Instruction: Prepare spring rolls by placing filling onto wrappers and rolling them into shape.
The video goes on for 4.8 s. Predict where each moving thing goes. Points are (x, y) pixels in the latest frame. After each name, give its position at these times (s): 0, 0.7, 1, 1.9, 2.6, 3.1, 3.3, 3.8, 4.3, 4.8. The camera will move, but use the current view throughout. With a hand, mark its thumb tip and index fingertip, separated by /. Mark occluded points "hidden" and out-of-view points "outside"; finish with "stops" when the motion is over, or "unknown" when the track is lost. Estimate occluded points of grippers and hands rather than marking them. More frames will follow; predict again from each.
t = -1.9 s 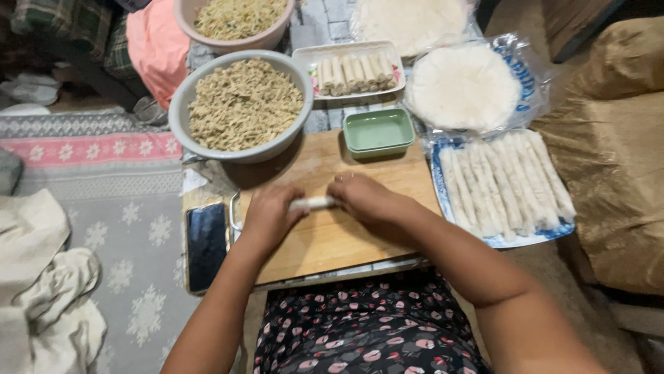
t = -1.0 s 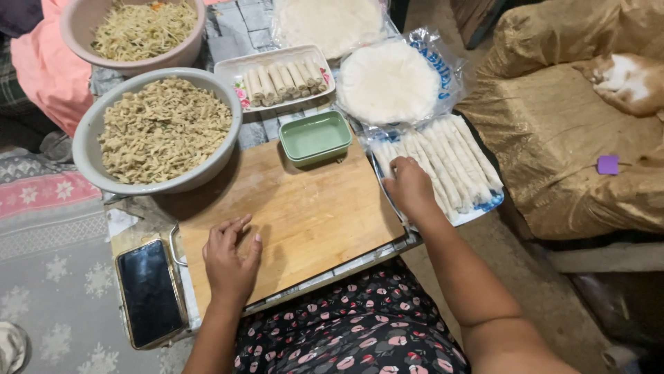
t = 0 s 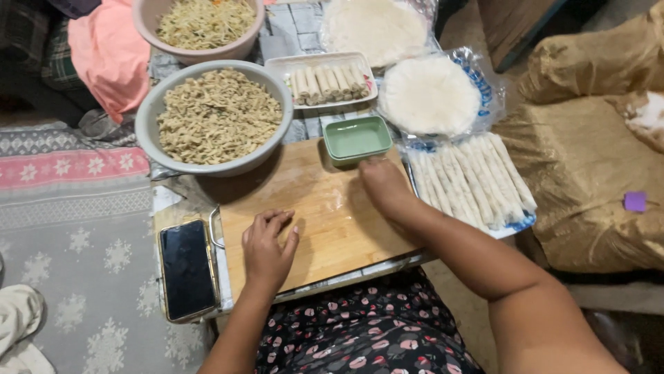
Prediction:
thin white spring roll wrapper: (430, 96) (427, 92) (422, 95) (305, 223) (307, 222) (308, 217) stops
portion of shredded filling: hidden hidden hidden hidden hidden hidden (233, 93) (298, 229) (313, 226) (318, 230)
left hand: (295, 231)/(292, 215) (290, 233)/(288, 220) (288, 233)/(287, 220) (298, 234)/(275, 212) (274, 233)/(263, 207) (269, 227)/(266, 213) (272, 228)/(261, 213) (280, 241)/(272, 220) (297, 239)/(295, 231) (311, 240)/(307, 229)
right hand: (369, 176)/(365, 178) (400, 113)/(409, 105) (418, 101)/(417, 98) (326, 224)/(317, 205) (231, 108)/(222, 85) (241, 109)/(233, 107) (236, 94)/(226, 88) (306, 238)/(298, 233) (327, 225)/(329, 222) (332, 230)/(326, 219)

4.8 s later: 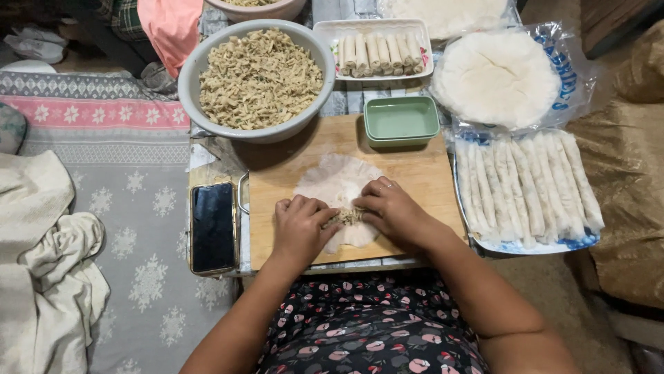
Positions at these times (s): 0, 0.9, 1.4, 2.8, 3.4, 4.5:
thin white spring roll wrapper: (339, 201) (339, 201) (339, 201) (339, 201) (342, 200) (344, 188)
left hand: (339, 226)/(336, 213) (332, 230)/(325, 214) (325, 219)/(321, 214) (357, 223)/(353, 203) (344, 248)/(339, 241) (340, 201)/(338, 195)
right hand: (362, 218)/(357, 206) (354, 223)/(350, 205) (300, 98)/(307, 96) (367, 212)/(368, 203) (355, 215)/(358, 211) (356, 191)/(357, 187)

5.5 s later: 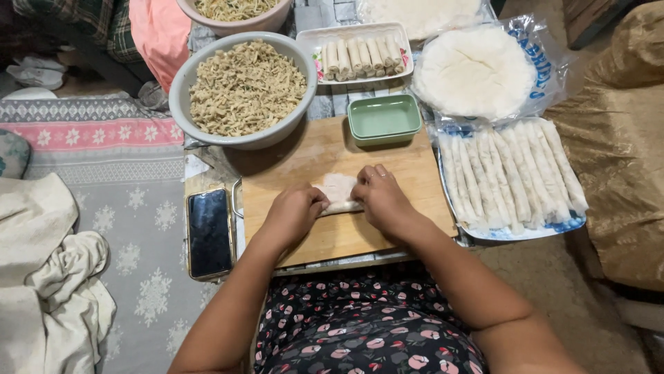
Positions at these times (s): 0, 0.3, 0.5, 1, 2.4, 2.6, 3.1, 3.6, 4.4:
thin white spring roll wrapper: (338, 202) (334, 198) (333, 199) (328, 201) (344, 198) (344, 197) (334, 193) (332, 189) (337, 197)
left hand: (325, 207)/(323, 203) (339, 215)/(343, 206) (346, 231)/(340, 203) (354, 237)/(346, 206) (339, 207)/(337, 201) (337, 210)/(332, 198) (320, 198)/(316, 195) (312, 193)/(311, 185) (332, 208)/(330, 194)
right hand: (355, 197)/(357, 198) (354, 213)/(348, 205) (355, 143)/(366, 120) (364, 213)/(347, 189) (353, 199)/(355, 198) (355, 193)/(355, 193) (355, 188)/(352, 188) (356, 183)/(352, 183) (344, 210)/(338, 194)

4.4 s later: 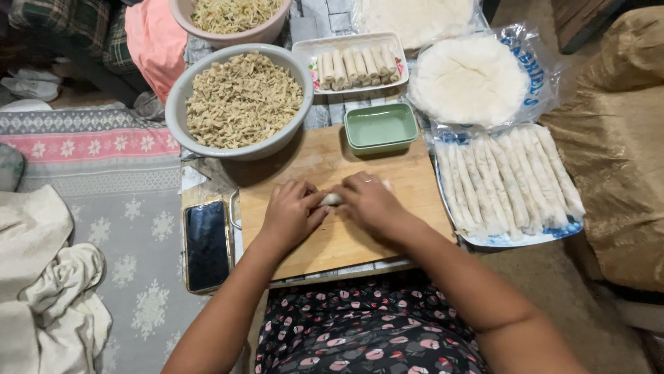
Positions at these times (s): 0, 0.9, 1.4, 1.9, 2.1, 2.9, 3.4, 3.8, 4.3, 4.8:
thin white spring roll wrapper: (332, 198) (493, 156) (500, 175) (500, 175) (500, 175) (497, 166) (500, 162) (491, 173) stops
thin white spring roll wrapper: (468, 82) (468, 82) (468, 82) (468, 82) (468, 82) (468, 82) (468, 82) (468, 82) (460, 77) (489, 70)
left hand: (327, 211)/(325, 196) (300, 203)/(301, 191) (296, 203)/(290, 184) (293, 210)/(288, 190) (294, 209)/(292, 192) (299, 208)/(299, 193) (301, 208)/(301, 199) (297, 206)/(296, 197) stops
right hand: (339, 212)/(334, 196) (455, 189)/(469, 174) (316, 217)/(321, 216) (280, 92)/(273, 88) (381, 75)/(386, 75) (499, 195)/(494, 185) (501, 184)/(495, 179) (459, 96)/(463, 89) (434, 92)/(441, 87) (512, 55)/(498, 57)

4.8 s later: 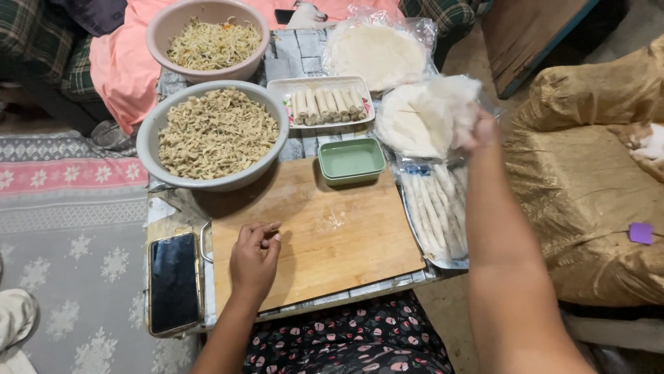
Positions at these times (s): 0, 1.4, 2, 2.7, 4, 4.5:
thin white spring roll wrapper: (448, 112) (304, 235) (311, 240) (310, 236) (303, 240) (303, 240)
left hand: (281, 237)/(277, 230) (270, 241)/(261, 225) (279, 246)/(271, 236) (277, 242)/(269, 234) (303, 259)/(301, 243) (304, 269)/(296, 238)
right hand: (465, 101)/(454, 102) (303, 248)/(296, 217) (230, 162)/(230, 127) (240, 158)/(239, 152) (311, 252)/(307, 244) (312, 258)/(308, 238)

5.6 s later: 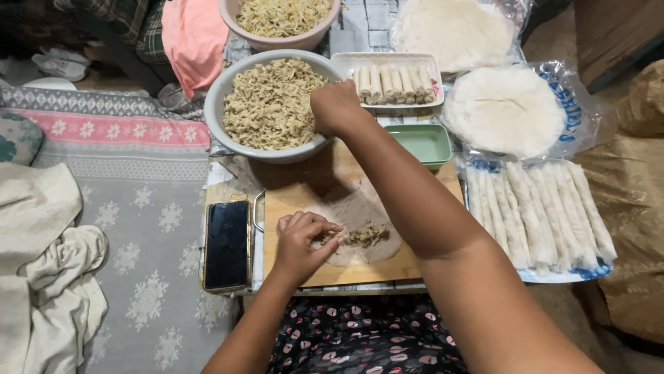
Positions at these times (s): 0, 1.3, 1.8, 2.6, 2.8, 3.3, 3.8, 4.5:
thin white spring roll wrapper: (356, 224) (356, 224) (356, 224) (356, 224) (356, 224) (356, 224) (358, 217) (360, 209)
left hand: (341, 240)/(338, 232) (352, 234)/(353, 232) (353, 244)/(350, 229) (341, 256)/(337, 229) (333, 247)/(332, 232) (356, 256)/(350, 250) (360, 248)/(351, 254) (347, 224)/(348, 213)
right hand: (321, 121)/(323, 118) (369, 231)/(368, 227) (364, 237)/(361, 226) (393, 229)/(373, 208) (380, 226)/(370, 210) (378, 237)/(376, 218) (388, 223)/(383, 215) (360, 232)/(360, 227)

